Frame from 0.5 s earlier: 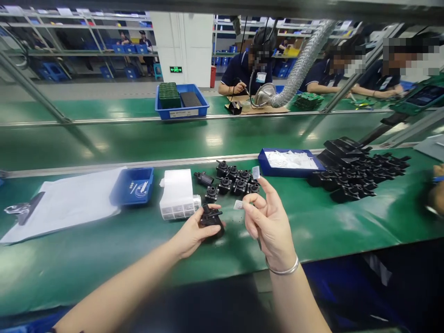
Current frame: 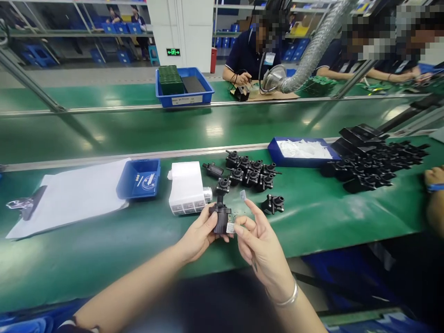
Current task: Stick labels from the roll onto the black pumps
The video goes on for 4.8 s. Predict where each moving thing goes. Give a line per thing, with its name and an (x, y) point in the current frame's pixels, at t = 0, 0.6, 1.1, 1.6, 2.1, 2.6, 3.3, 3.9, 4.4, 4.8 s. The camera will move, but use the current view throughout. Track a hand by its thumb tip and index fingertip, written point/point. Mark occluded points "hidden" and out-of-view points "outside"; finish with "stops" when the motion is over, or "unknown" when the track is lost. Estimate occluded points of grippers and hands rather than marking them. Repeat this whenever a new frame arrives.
black pump: (221, 218) (221, 220) (222, 220) (221, 220) (221, 218) (215, 216) (241, 218) (270, 202) stops
black pump: (223, 186) (223, 186) (223, 186) (223, 186) (223, 186) (223, 186) (223, 186) (221, 183) (236, 217) (228, 216)
small white label: (230, 228) (224, 230) (223, 231) (223, 231) (224, 232) (216, 225) hidden hidden hidden hidden
small white label: (243, 195) (236, 199) (235, 201) (235, 201) (235, 201) (264, 196) (358, 187) (327, 191) (272, 209) (244, 225)
left hand: (217, 213)/(224, 206) (216, 214)/(219, 204) (217, 216)/(221, 205) (217, 216)/(221, 205) (222, 222)/(221, 205) (225, 225)/(215, 201) (248, 228)/(244, 210) (236, 197)/(232, 177) (241, 218)/(239, 206) (231, 214)/(232, 199)
right hand: (239, 224)/(246, 200) (231, 226)/(238, 202) (230, 228)/(237, 203) (230, 226)/(237, 204) (230, 228)/(236, 205) (251, 219)/(264, 198) (343, 208)/(353, 196) (335, 202)/(332, 201) (279, 209)/(277, 214) (250, 221)/(253, 231)

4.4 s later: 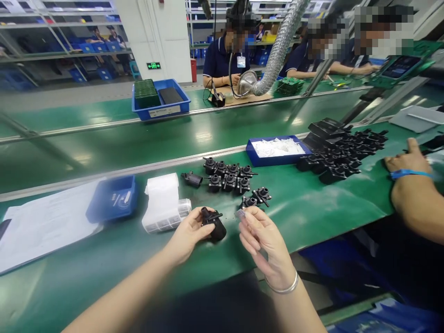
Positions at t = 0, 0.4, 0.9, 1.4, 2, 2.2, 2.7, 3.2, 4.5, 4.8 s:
black pump: (213, 225) (204, 225) (205, 225) (205, 225) (205, 225) (205, 226) (206, 225) (204, 225) (222, 218) (237, 215)
small white label: (240, 214) (215, 234) (206, 236) (204, 236) (204, 237) (204, 236) (204, 236) (207, 238) hidden hidden
left hand: (214, 226)/(214, 214) (203, 224)/(206, 207) (201, 222)/(205, 209) (199, 222)/(204, 210) (200, 223)/(204, 210) (199, 223)/(204, 210) (199, 222)/(204, 211) (206, 229)/(205, 211) (233, 232)/(224, 210) (244, 225)/(243, 210)
right hand: (245, 213)/(245, 218) (220, 229)/(225, 239) (210, 230)/(216, 243) (207, 230)/(212, 243) (207, 231)/(213, 243) (208, 231)/(214, 243) (207, 231)/(215, 244) (208, 231)/(217, 242) (262, 248)/(262, 250) (285, 260)/(282, 263)

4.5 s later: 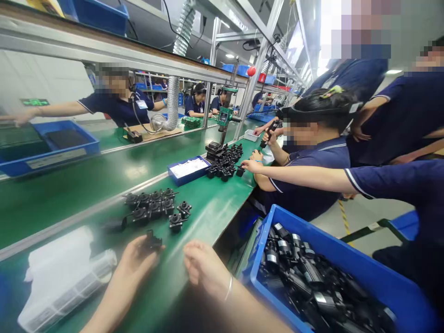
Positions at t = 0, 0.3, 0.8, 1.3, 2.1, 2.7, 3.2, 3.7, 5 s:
black pump: (176, 222) (176, 222) (176, 222) hidden hidden hidden (235, 247) (268, 230) hidden
black pump: (150, 245) (167, 235) (177, 230) hidden hidden (201, 229) (225, 277) (261, 240) (405, 332)
black pump: (184, 210) (184, 210) (184, 210) (184, 210) (195, 209) (205, 208) (243, 228) (277, 225) hidden
left hand: (157, 251)/(150, 236) (172, 240)/(169, 227) (180, 241)/(187, 213) (191, 237)/(200, 203) unknown
right hand: (185, 249)/(187, 251) (201, 247)/(202, 251) (205, 246)/(207, 250) (208, 246)/(210, 249) (221, 257)/(226, 260) (245, 268)/(246, 272) (265, 264)/(266, 272) (342, 283)/(348, 296) outside

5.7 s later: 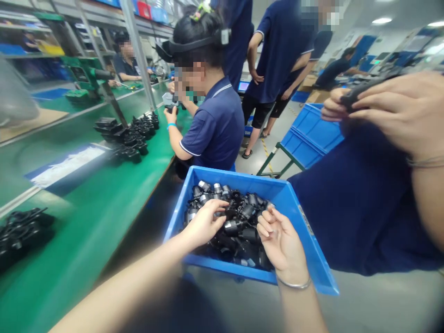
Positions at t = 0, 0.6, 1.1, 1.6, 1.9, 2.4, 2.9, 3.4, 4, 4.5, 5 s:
black pump: hidden outside (35, 248) (16, 332) outside outside outside outside outside outside outside
small white label: (242, 247) (110, 248) (74, 266) (32, 287) (2, 290) outside outside outside outside outside outside
left hand: (224, 218)/(228, 206) (36, 248)/(22, 231) (42, 252)/(48, 235) (34, 330)/(27, 307) outside/(9, 323) outside outside outside outside outside outside
right hand: (271, 209)/(271, 210) (109, 242)/(119, 229) (73, 265)/(81, 255) (27, 291)/(42, 284) (3, 288)/(14, 274) outside outside outside outside outside outside

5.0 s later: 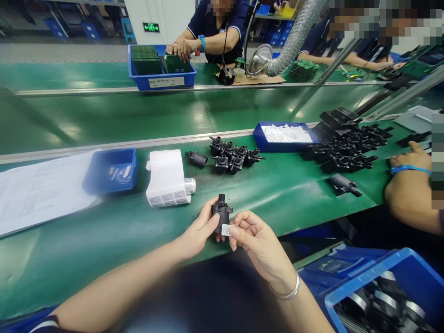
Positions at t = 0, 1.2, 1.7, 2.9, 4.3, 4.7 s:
small white label: (226, 229) (219, 226) (219, 227) (218, 223) hidden hidden
left hand: (221, 215)/(223, 199) (213, 209)/(221, 200) (215, 210)/(221, 201) (219, 212)/(218, 198) unknown
right hand: (232, 228)/(236, 225) (226, 224)/(234, 225) (225, 224)/(233, 225) (239, 217)/(242, 216) unknown

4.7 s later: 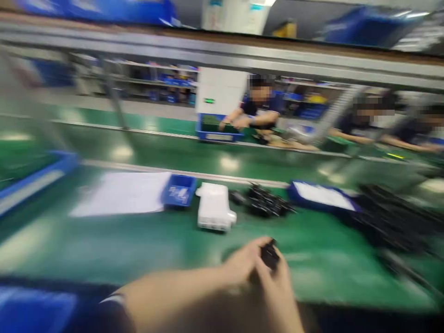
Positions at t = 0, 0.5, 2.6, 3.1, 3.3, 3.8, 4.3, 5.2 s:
black pump: (269, 255) (278, 273) hidden hidden hidden hidden hidden hidden
black pump: (405, 271) (405, 271) (405, 271) (405, 271) (405, 271) (405, 271) (388, 267) (311, 227)
left hand: (267, 256)/(274, 243) (281, 267)/(274, 251) unknown
right hand: (257, 257)/(264, 242) (271, 279)/(276, 262) unknown

